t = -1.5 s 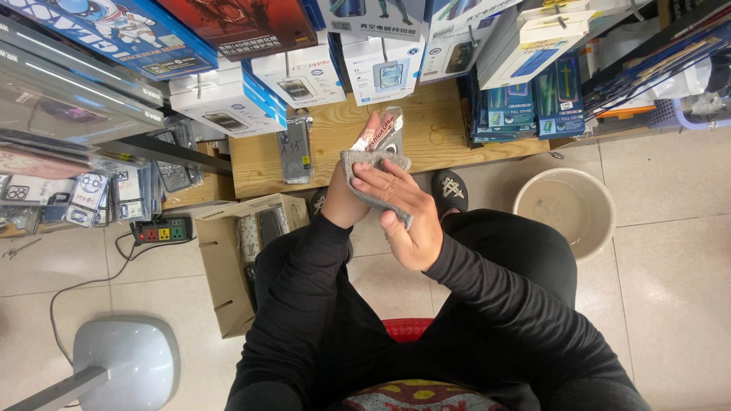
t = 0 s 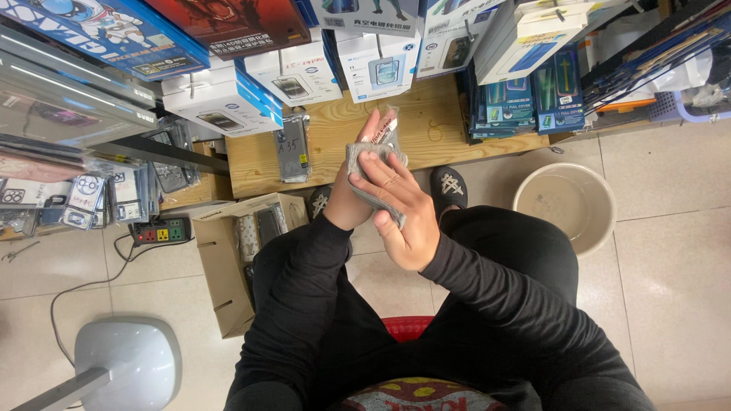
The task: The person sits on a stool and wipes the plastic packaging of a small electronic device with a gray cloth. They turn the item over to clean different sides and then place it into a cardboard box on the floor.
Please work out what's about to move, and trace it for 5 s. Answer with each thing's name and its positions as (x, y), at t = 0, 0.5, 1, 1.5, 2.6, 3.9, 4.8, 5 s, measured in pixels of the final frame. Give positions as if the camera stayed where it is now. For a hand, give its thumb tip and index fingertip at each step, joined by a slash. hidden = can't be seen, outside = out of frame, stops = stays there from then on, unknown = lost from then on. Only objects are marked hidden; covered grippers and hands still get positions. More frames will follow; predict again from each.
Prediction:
gray phone case in clear plastic bag: (388, 142) (388, 173) (384, 181) (389, 187) (384, 190) (402, 191) (381, 184) (380, 182)
gray cloth: (371, 177) (430, 156) (387, 147) (394, 142) (383, 157) (409, 127) (387, 149) (382, 166)
left hand: (387, 154)/(373, 112) (378, 171)/(371, 106) (397, 181)/(383, 118) (389, 191)/(385, 120) (387, 166)/(382, 115) (390, 198)/(392, 131) (388, 186)/(377, 118) (384, 180)/(368, 110)
right hand: (379, 218)/(350, 176) (454, 173)/(426, 157) (384, 174)/(382, 123) (397, 162)/(392, 115) (389, 190)/(369, 147) (415, 122)/(404, 96) (380, 179)/(375, 133) (381, 206)/(368, 156)

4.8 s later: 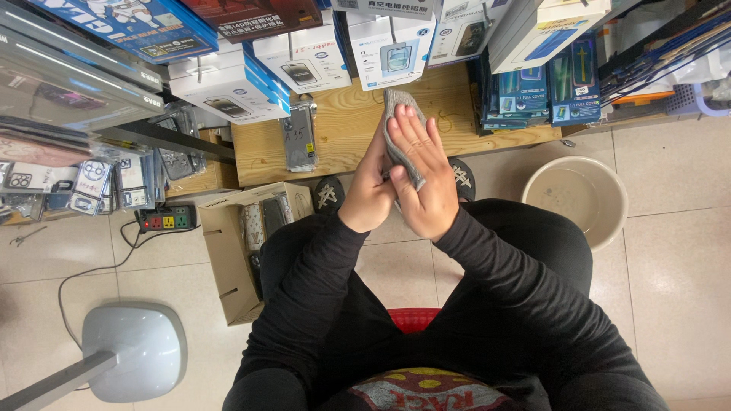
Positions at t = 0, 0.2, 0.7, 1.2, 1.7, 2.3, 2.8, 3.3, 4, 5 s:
gray phone case in clear plastic bag: (392, 174) (390, 172) (397, 183) (404, 183) (391, 178) (393, 137) (397, 180) (391, 131) (391, 167) (402, 172)
gray cloth: (400, 137) (395, 154) (395, 153) (440, 124) (403, 152) (394, 176) (416, 135) (394, 170) (409, 137) (440, 110)
left hand: (398, 176)/(389, 106) (394, 170)/(380, 96) (402, 165)/(385, 100) (394, 175)/(385, 107) (386, 160)/(380, 101) (405, 156)/(379, 100) (401, 148)/(399, 114) (389, 152)/(393, 132) (394, 165)/(392, 108) (389, 177)/(389, 103)
right hand: (392, 168)/(388, 121) (394, 196)/(380, 144) (402, 177)/(387, 134) (460, 94)/(438, 83) (389, 187)/(374, 140) (406, 192)/(372, 162) (413, 159)/(389, 125) (415, 186)/(369, 167) (420, 159)/(395, 123) (443, 125)/(418, 94)

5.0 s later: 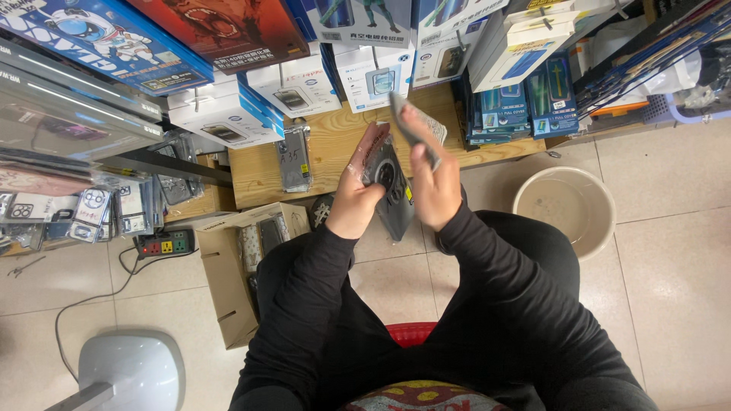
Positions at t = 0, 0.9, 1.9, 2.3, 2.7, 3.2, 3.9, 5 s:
gray phone case in clear plastic bag: (389, 187) (372, 153) (375, 154) (376, 171) (387, 145) (381, 158) (353, 170) (355, 128)
gray cloth: (419, 129) (370, 190) (365, 190) (413, 171) (376, 179) (378, 191) (380, 158) (369, 155)
left hand: (378, 192)/(374, 124) (382, 161)/(360, 114) (387, 172)/(371, 115) (375, 166)/(366, 113) (385, 170)/(373, 120) (373, 148)/(376, 116) (323, 141)/(327, 132) (328, 130)/(361, 127)
right hand: (422, 142)/(399, 114) (383, 223)/(352, 185) (377, 222)/(344, 199) (445, 162)/(412, 154) (380, 210)/(351, 179) (406, 199)/(357, 191) (375, 177)/(375, 139) (343, 216)/(333, 167)

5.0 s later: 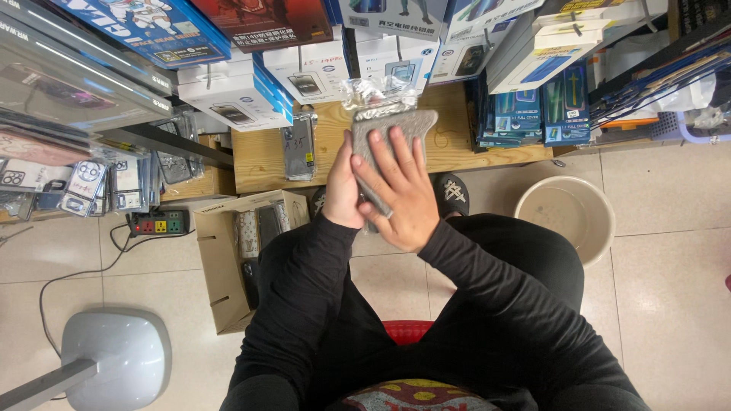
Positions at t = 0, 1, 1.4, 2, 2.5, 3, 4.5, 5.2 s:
gray phone case in clear plastic bag: (377, 120) (332, 127) (375, 166) (341, 133) (368, 173) (327, 149) (326, 153) (331, 138)
gray cloth: (389, 148) (367, 205) (441, 166) (367, 189) (424, 160) (360, 212) (393, 198) (362, 189)
left hand: (349, 120)/(383, 119) (296, 115)/(324, 93) (355, 132)/(373, 112) (301, 121)/(347, 97) (366, 133)/(361, 102) (307, 112)/(304, 93) (286, 110)/(328, 105) (287, 120)/(329, 92)
right hand: (357, 210)/(350, 158) (357, 258)/(332, 218) (472, 169)/(426, 126) (354, 251)/(335, 200) (466, 187)/(452, 169) (369, 260)/(343, 216) (419, 190)/(396, 164) (347, 255)/(325, 208)

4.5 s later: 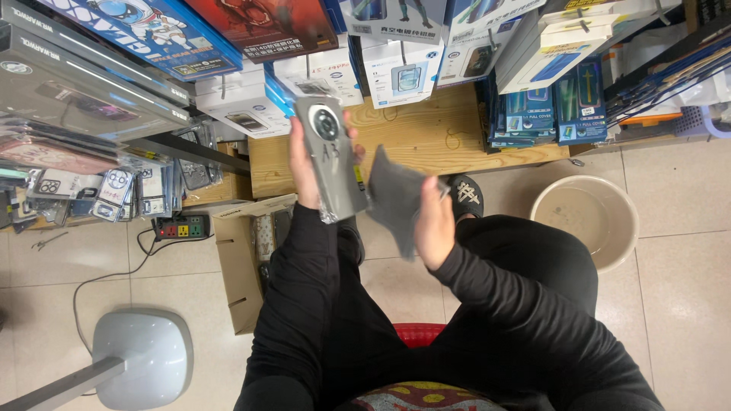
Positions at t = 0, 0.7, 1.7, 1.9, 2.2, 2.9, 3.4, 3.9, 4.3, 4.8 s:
gray phone case in clear plastic bag: (332, 158) (337, 142) (374, 132) (379, 139) (364, 131) (381, 127) (353, 121) (422, 164) (382, 134) (380, 132)
gray cloth: (397, 200) (365, 191) (413, 196) (450, 165) (403, 206) (462, 143) (379, 179) (437, 136) (464, 129) (411, 167)
left hand: (294, 117)/(334, 111) (294, 126)/(335, 98) (412, 162)/(407, 140) (411, 162)/(407, 140) (393, 162)/(384, 144) (416, 161)/(409, 140) (322, 139)/(355, 110) (439, 189)/(440, 145) (368, 141)/(376, 109) (366, 145)/(374, 118)
right hand: (421, 191)/(400, 166) (352, 255)/(330, 210) (440, 156)/(419, 157) (484, 129)/(452, 118) (425, 163)/(411, 168) (503, 111)/(468, 109) (357, 234)/(339, 194) (431, 158)/(432, 101) (490, 94)/(474, 86) (400, 177)/(404, 132)

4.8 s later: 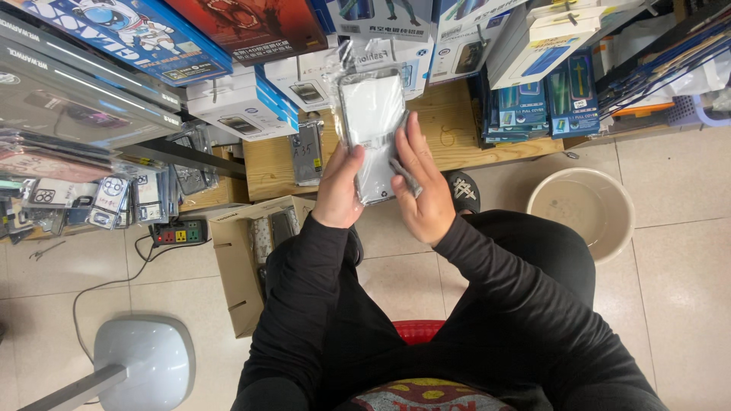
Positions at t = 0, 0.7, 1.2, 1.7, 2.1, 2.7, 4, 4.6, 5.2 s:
gray phone case in clear plastic bag: (372, 131) (361, 128) (375, 134) (409, 148) (369, 108) (424, 170) (412, 144) (344, 123) (391, 139)
gray cloth: (404, 166) (448, 133) (414, 158) (458, 116) (389, 161) (443, 130) (426, 144) (387, 195) (412, 148)
left hand: (359, 145)/(366, 118) (334, 127)/(350, 103) (352, 138)/(361, 116) (368, 155)/(379, 140) (340, 129)/(367, 125) (429, 184)/(433, 145) (416, 164)/(407, 124) (337, 119)/(320, 92) (397, 155)/(380, 117)
right hand: (394, 176)/(396, 131) (498, 91)/(455, 88) (410, 171)/(403, 127) (472, 99)/(463, 85) (357, 208)/(346, 164) (436, 130)/(432, 86) (436, 156)/(421, 115) (396, 188)/(372, 168) (425, 163)/(402, 124)

